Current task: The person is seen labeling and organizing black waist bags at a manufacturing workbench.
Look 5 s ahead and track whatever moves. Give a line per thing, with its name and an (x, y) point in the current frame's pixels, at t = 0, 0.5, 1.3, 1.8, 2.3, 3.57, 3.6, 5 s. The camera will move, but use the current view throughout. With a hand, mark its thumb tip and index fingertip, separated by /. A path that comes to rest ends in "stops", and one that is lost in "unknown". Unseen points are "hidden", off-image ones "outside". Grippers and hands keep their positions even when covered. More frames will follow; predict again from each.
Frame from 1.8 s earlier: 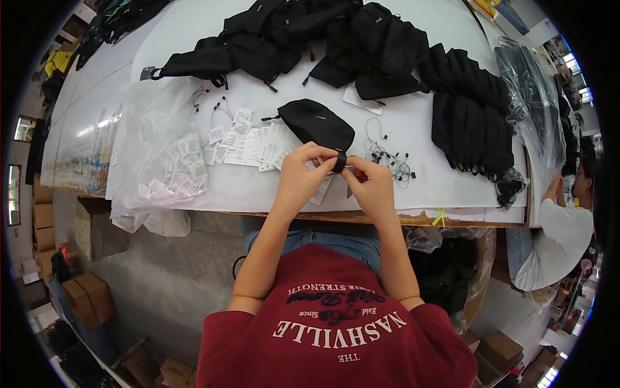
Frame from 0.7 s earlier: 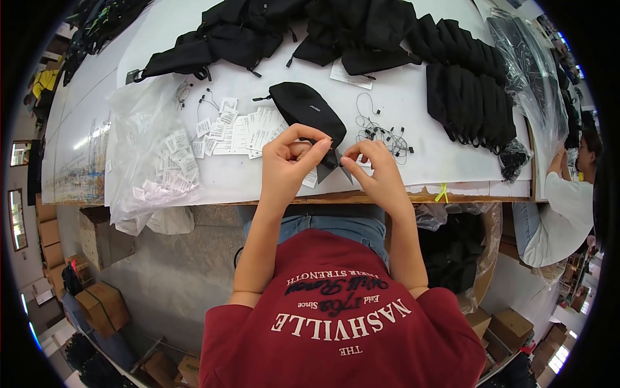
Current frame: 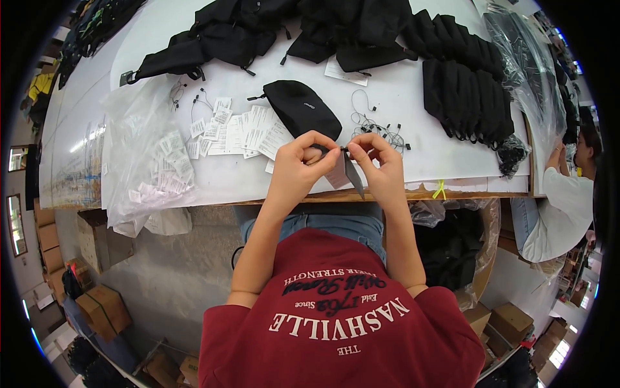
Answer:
small black zip pouch: (302, 110) (301, 110) (301, 110) (303, 110) (325, 140) (301, 136) (295, 134) (312, 246)
black and white hang tag with string: (347, 172) (344, 171) (348, 167) (345, 195) (365, 199) (363, 203) (365, 198) (368, 166)
left hand: (336, 154)/(332, 153) (336, 155)/(331, 155) (337, 156)/(331, 157) (343, 173)/(338, 168) (305, 154)/(316, 141) (290, 172)/(295, 158) (287, 170)/(290, 156) (310, 258)/(311, 253)
right hand: (350, 147)/(351, 147) (348, 148)/(349, 149) (345, 150)/(348, 150) (320, 118)/(325, 107) (354, 142)/(358, 136) (340, 147)/(336, 111) (348, 155)/(342, 108) (372, 157)/(359, 171)

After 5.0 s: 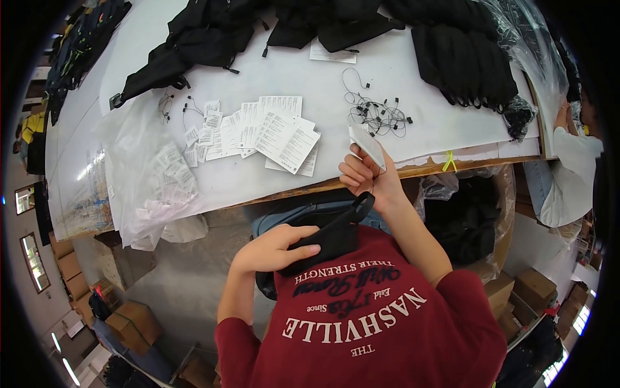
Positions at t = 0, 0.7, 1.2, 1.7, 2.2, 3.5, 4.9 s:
small black zip pouch: (322, 238) (329, 200) (324, 213) (310, 188) (304, 170) (275, 148) (257, 157)
black and white hang tag with string: (367, 147) (322, 169) hidden hidden hidden hidden hidden
small white barcode label: hidden hidden hidden (198, 139) (277, 149) hidden hidden
left hand: (320, 251)/(322, 244) (317, 221)/(313, 209) (225, 138)/(212, 130) (229, 137)/(209, 135) (269, 153)/(259, 143) (200, 161)/(216, 146) (245, 168)/(257, 147)
right hand: (370, 137)/(358, 154) (335, 182)/(359, 179) (342, 219)/(349, 208) (341, 201)/(339, 190) (335, 183)/(330, 171) (329, 171)/(324, 155) (323, 167)/(321, 170)

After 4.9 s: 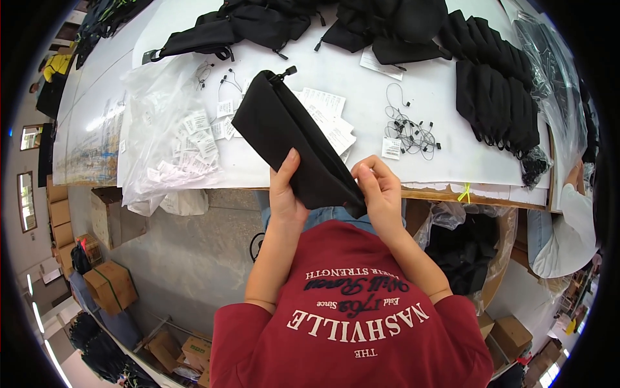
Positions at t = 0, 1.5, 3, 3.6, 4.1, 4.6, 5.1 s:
small black zip pouch: (295, 144) (323, 134) (314, 147) (399, 178) (571, 131) (533, 132) (530, 128)
left hand: (280, 151)/(295, 134) (303, 127)/(319, 120) (291, 156)/(269, 122) (303, 197)/(306, 165) (266, 154)/(281, 149) (274, 154)/(288, 155) (277, 148)/(292, 152)
right hand: (360, 169)/(356, 172) (353, 197)/(356, 189) (371, 176)/(367, 136) (409, 167)/(405, 153) (556, 145)/(571, 151) (523, 152)/(529, 143) (527, 124)/(530, 123)

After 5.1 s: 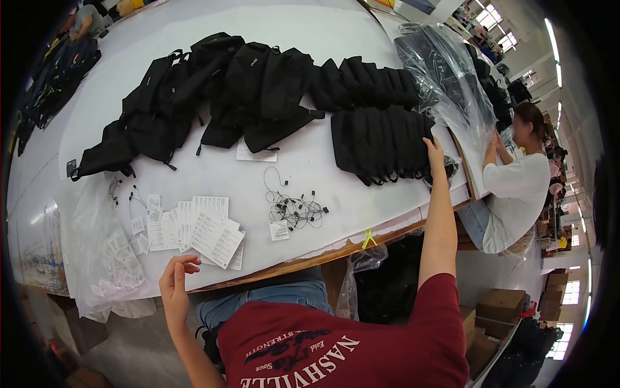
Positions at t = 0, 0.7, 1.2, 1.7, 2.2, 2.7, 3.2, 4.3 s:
black and white hang tag cards: (217, 240) (217, 240) (217, 240) (216, 234) (219, 247) (226, 250) (230, 251) (240, 261)
black string tag fastener: hidden hidden (293, 189) (287, 188) (304, 174) (269, 220) (300, 195) (253, 245)
left hand: (180, 261)/(195, 260) (183, 257)/(195, 257) (214, 238)/(183, 214) (211, 235)/(193, 221) (208, 241)/(201, 235) (244, 252)/(227, 235) (242, 250)/(234, 241) (247, 258)/(240, 246)
right hand: (423, 137)/(427, 133) (411, 134)/(420, 127) (297, 187)/(300, 185) (289, 188)/(293, 187) (314, 163)/(319, 163) (271, 226)/(277, 221) (309, 182)/(310, 179) (254, 250)/(258, 244)

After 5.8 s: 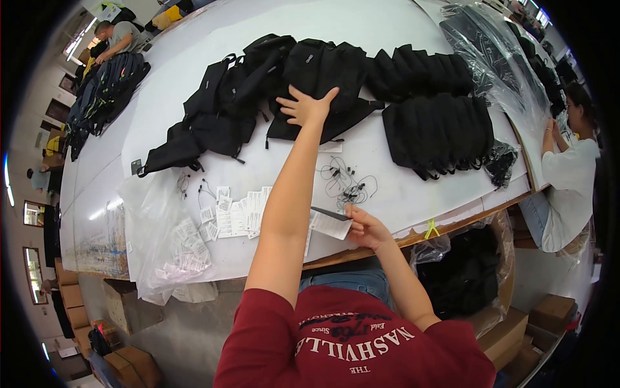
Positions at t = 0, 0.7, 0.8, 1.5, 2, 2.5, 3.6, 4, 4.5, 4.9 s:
black and white hang tag cards: (330, 222) (327, 234) (328, 238) (330, 238) (330, 236) (330, 236) (280, 235) (271, 267) (271, 270) (276, 253)
black string tag fastener: (348, 206) (345, 215) (343, 217) (345, 218) (345, 216) (344, 214) (268, 253) (267, 255) (255, 255) (260, 249)
large black waist bag: (310, 78) (304, 137) (292, 166) (287, 172) stops
small black zip pouch: hidden hidden hidden hidden (310, 200) (279, 206) (246, 225) (240, 230) (238, 225) (239, 225)
left hand: (337, 94)/(289, 90) (279, 148)/(280, 138) (269, 163)/(270, 147) (314, 199)/(323, 185) (317, 202)/(316, 198) (290, 189)/(283, 198) (265, 257)/(262, 254) (240, 256)/(244, 253) (247, 257)/(250, 255) (257, 254)/(256, 253)
right hand: (353, 214)/(349, 217) (348, 224)/(349, 227) (348, 226)/(349, 229) (350, 226)/(349, 229) (350, 223)/(349, 228) (350, 222)/(348, 226) (273, 256)/(271, 250) (286, 251)/(285, 246) (264, 255)/(264, 251) (263, 244)/(262, 246)

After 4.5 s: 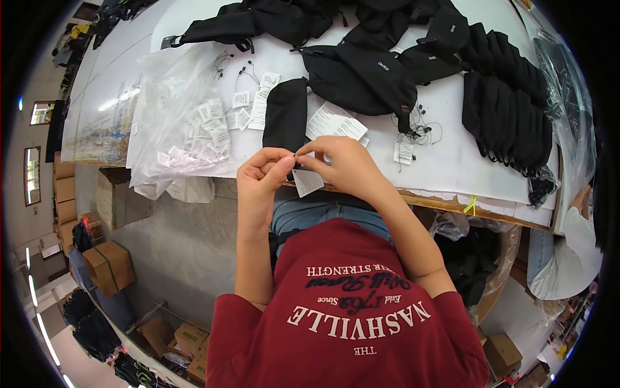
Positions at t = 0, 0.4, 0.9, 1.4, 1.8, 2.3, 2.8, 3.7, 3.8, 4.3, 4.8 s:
black and white hang tag cards: (308, 181) (320, 163) (323, 168) (330, 178) (322, 174) (340, 203) (370, 245) (387, 227) (388, 227) (390, 226) (378, 238)
black string tag fastener: (294, 158) (302, 153) (310, 157) (314, 161) (290, 192) (326, 248) hidden hidden hidden hidden hidden
small black zip pouch: (286, 116) (286, 117) (285, 118) (285, 119) (283, 131) (272, 182) (274, 216) (321, 164) (322, 164) (321, 161) (310, 170)
left hand: (287, 157)/(289, 156) (297, 158)/(296, 156) (305, 158)/(304, 158) (312, 161)/(308, 162) (284, 199)/(281, 197) (318, 264)/(316, 258) (354, 282)/(356, 278) (310, 190)/(322, 173) (312, 191)/(324, 173) (302, 183)/(315, 169) (299, 183)/(311, 174)
right hand: (304, 162)/(304, 157) (308, 149)/(305, 151) (315, 151)/(314, 134) (319, 156)/(320, 147) (312, 148)/(304, 163) (299, 173)/(302, 186) (311, 225)/(288, 209) (355, 162)/(339, 141) (355, 163)/(341, 141) (355, 166)/(342, 154) (339, 177)/(339, 172)

